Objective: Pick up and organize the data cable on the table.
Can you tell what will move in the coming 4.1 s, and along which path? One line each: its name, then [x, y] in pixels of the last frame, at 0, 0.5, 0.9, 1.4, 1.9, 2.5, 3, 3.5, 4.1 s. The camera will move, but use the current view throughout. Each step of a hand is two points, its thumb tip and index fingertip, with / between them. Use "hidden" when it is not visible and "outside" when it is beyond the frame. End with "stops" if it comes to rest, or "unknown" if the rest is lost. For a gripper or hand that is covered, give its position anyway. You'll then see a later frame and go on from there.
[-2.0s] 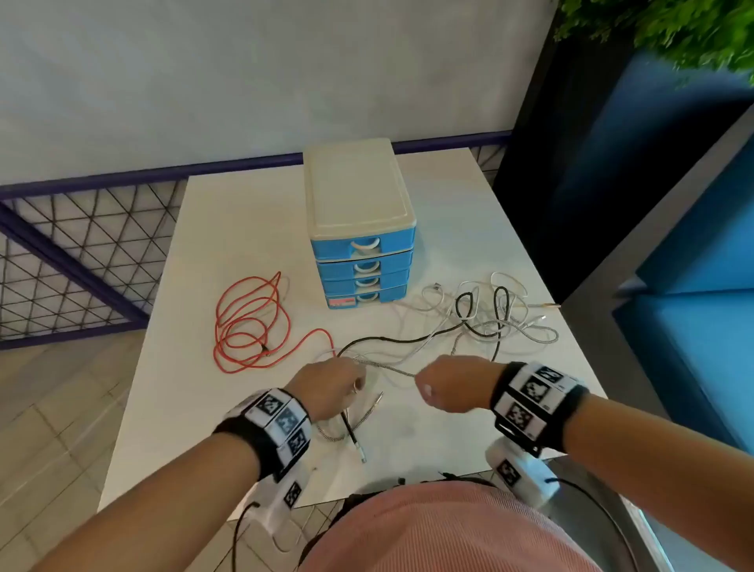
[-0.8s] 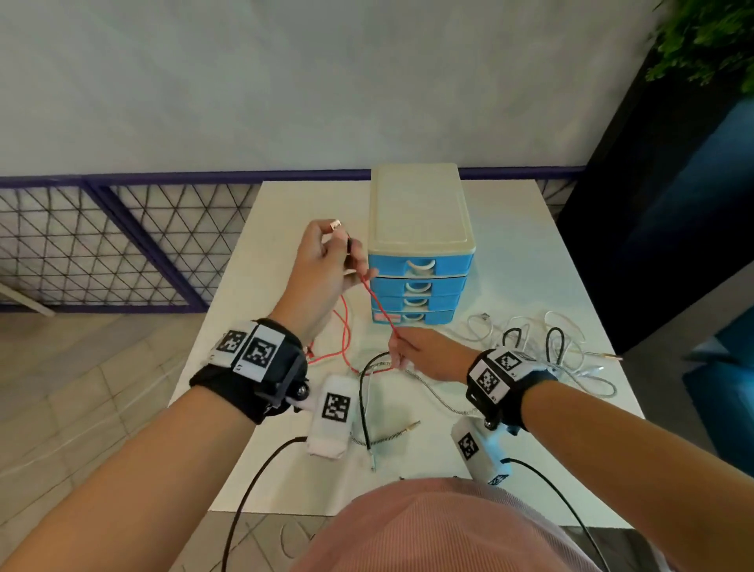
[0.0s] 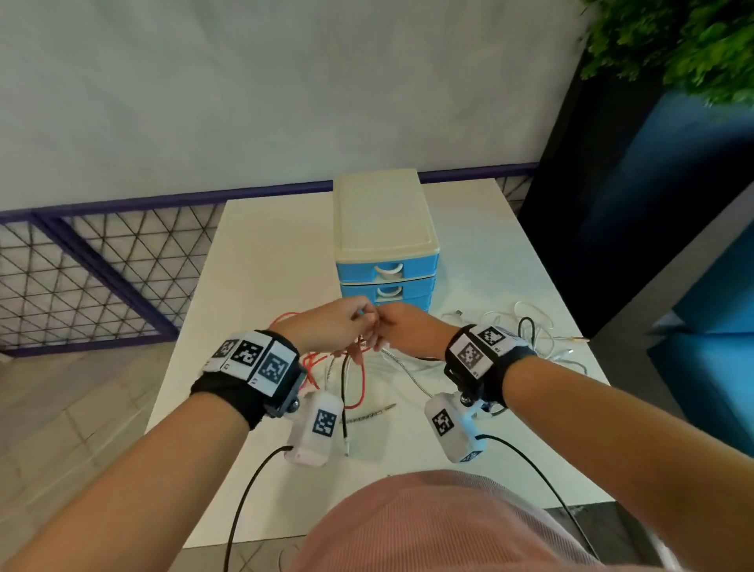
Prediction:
bunch of red, black, grey and white data cables: [363, 351] [353, 344] [376, 345] [376, 343] [397, 338] [369, 338] [393, 351] [373, 349] [372, 348]
left hand: [376, 314]/[375, 330] [340, 291]/[347, 305] [342, 293]/[348, 308] [357, 309]/[359, 323] [393, 285]/[397, 301] [301, 226]/[315, 243] [404, 322]/[402, 336] [342, 252]/[347, 273] [336, 266]/[343, 282]
right hand: [378, 327]/[367, 337] [427, 337]/[416, 340] [489, 345]/[485, 353] [455, 369]/[456, 370] [402, 288]/[402, 300] [456, 339]/[458, 356] [408, 310]/[406, 319] [455, 333]/[457, 344] [421, 246]/[430, 252]

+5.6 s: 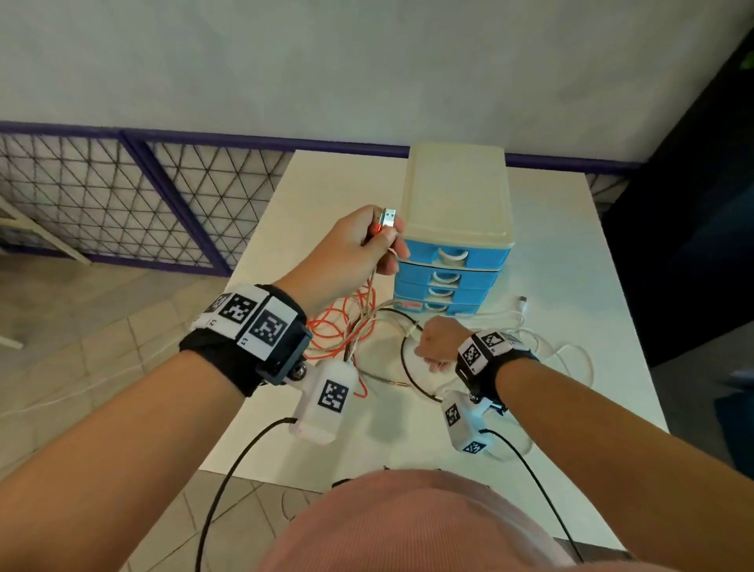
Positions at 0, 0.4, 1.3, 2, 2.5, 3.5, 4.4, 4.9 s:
bunch of red, black, grey and white data cables: [363, 316] [364, 311] [443, 283] [457, 290] [469, 300] [459, 282] [420, 302] [409, 296]
left hand: [390, 225]/[406, 227] [395, 226]/[412, 229] [445, 187]/[454, 197] [455, 192]/[488, 210] [462, 212]/[460, 187] [457, 202]/[485, 216] [431, 253]/[453, 268] [410, 238]/[431, 245]
right hand: [417, 351]/[429, 355] [407, 365]/[410, 361] [454, 234]/[447, 247] [441, 225]/[437, 257] [456, 231]/[445, 257] [471, 205]/[471, 132] [429, 320]/[427, 289] [473, 279]/[470, 294]

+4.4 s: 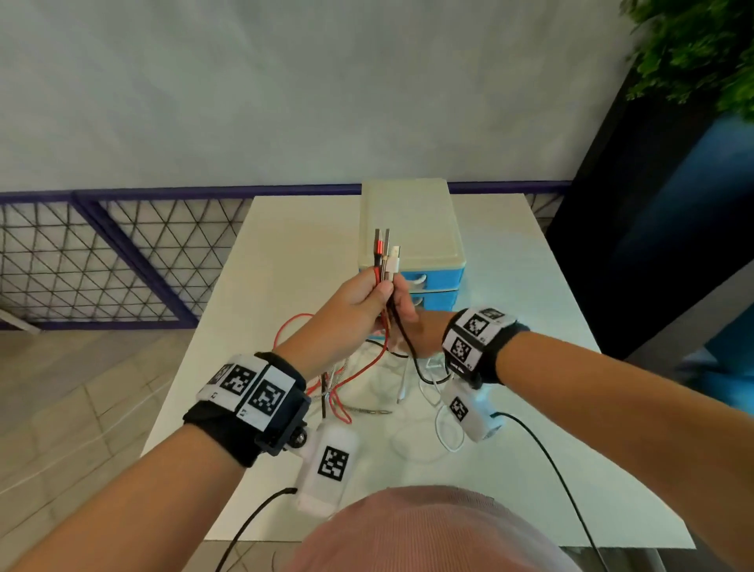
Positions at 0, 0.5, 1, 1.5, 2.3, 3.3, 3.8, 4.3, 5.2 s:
bunch of red, black, grey and white data cables: [386, 328] [375, 323] [395, 325] [393, 322] [401, 327] [401, 319] [410, 314] [408, 314] [411, 299]
left hand: [388, 280]/[410, 292] [368, 268]/[387, 272] [395, 258]/[408, 270] [389, 254]/[411, 260] [399, 254]/[415, 274] [406, 246]/[419, 259] [407, 233]/[425, 230] [405, 243]/[429, 242] [395, 220]/[409, 215]
right hand: [398, 345]/[393, 314] [433, 300]/[432, 314] [435, 235]/[420, 247] [395, 260]/[374, 258] [484, 352]/[478, 346] [485, 277]/[485, 293] [416, 249]/[416, 276] [407, 251]/[408, 278] [417, 370]/[428, 362]

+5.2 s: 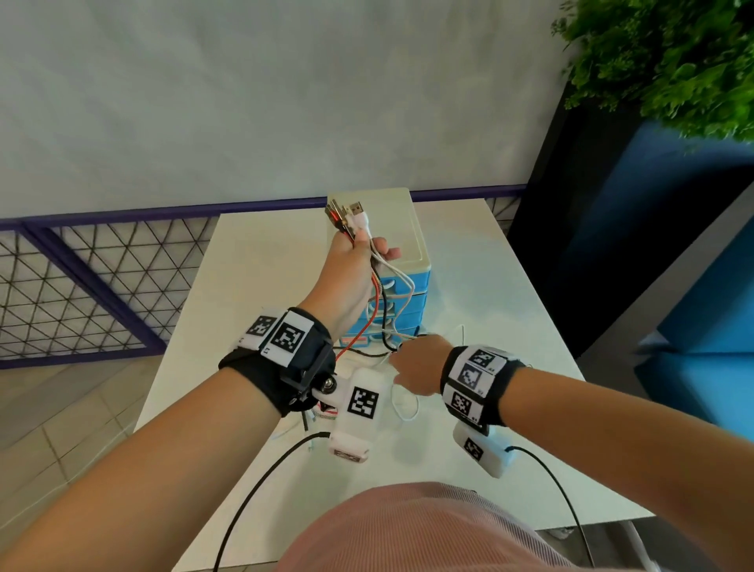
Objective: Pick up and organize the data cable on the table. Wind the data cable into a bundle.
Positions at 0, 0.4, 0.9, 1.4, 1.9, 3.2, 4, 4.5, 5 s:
bunch of red, black, grey and white data cables: [381, 304] [368, 298] [362, 302] [364, 307] [369, 308] [394, 279] [390, 297] stops
left hand: [359, 230]/[373, 224] [350, 221]/[364, 215] [345, 240]/[354, 250] [348, 242]/[356, 237] [358, 235]/[370, 246] [414, 254]/[415, 276] [379, 325]/[372, 338] [336, 361]/[331, 364] [301, 369]/[305, 351]
right hand: [392, 374]/[403, 365] [415, 349]/[374, 340] [397, 220]/[395, 224] [377, 276]/[377, 283] [371, 267]/[387, 281] [396, 200]/[383, 216] [427, 186]/[420, 199] [457, 172]/[446, 187] [463, 166]/[453, 180]

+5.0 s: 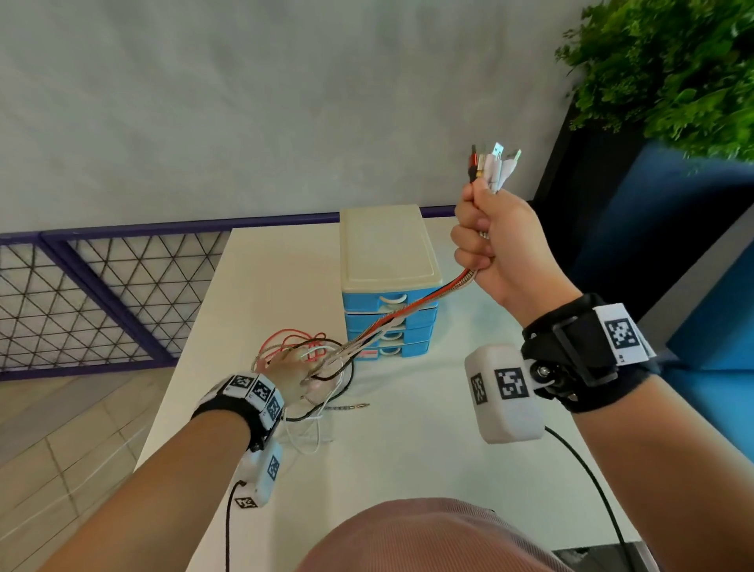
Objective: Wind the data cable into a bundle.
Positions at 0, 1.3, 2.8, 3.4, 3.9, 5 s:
bunch of red, black, grey and white data cables: [401, 314] [394, 326] [426, 285] [410, 308] [418, 309] [402, 297]
left hand: [313, 382]/[316, 364] [411, 214]/[423, 218] [445, 307]/[437, 334] [386, 297]/[373, 328] [392, 278]/[379, 310] [404, 265]/[395, 307]
right hand: [478, 186]/[469, 199] [402, 268]/[399, 286] [426, 225]/[413, 244] [474, 215]/[463, 230] [441, 224]/[429, 238] [403, 272]/[388, 283]

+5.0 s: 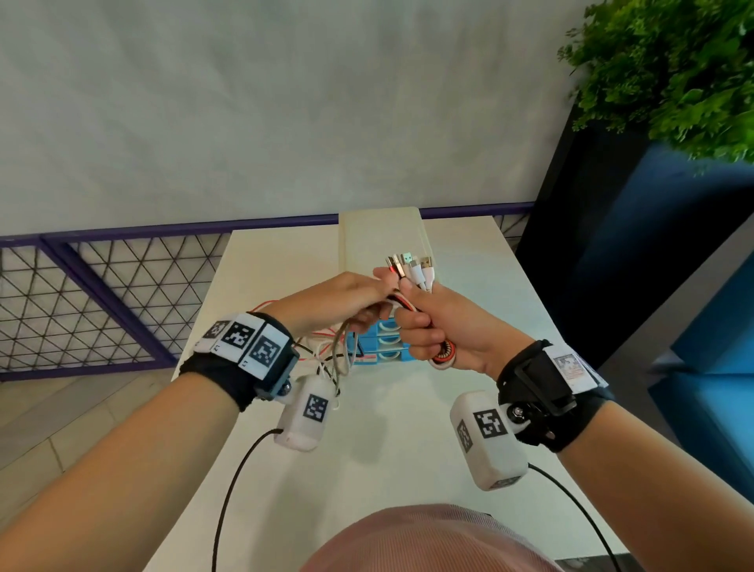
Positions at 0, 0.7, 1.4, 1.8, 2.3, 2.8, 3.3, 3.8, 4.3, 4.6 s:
bunch of red, black, grey and white data cables: [398, 304] [394, 305] [403, 294] [424, 301] [420, 284] [432, 311] [430, 334] [426, 337] [422, 323] [425, 319]
left hand: [400, 272]/[391, 315] [391, 277]/[379, 316] [395, 307]/[394, 327] [418, 315]/[408, 317] [410, 322]/[414, 313] [430, 351]/[421, 364] [430, 362]/[421, 385] [399, 357]/[411, 375] [355, 324]/[359, 334] [366, 324]/[366, 359]
right hand: [400, 279]/[384, 290] [390, 295]/[390, 318] [414, 266]/[412, 286] [436, 239]/[411, 284] [403, 269]/[404, 290] [438, 236]/[429, 268] [440, 232]/[429, 261] [471, 228]/[460, 256] [472, 214]/[462, 246] [493, 204]/[478, 234]

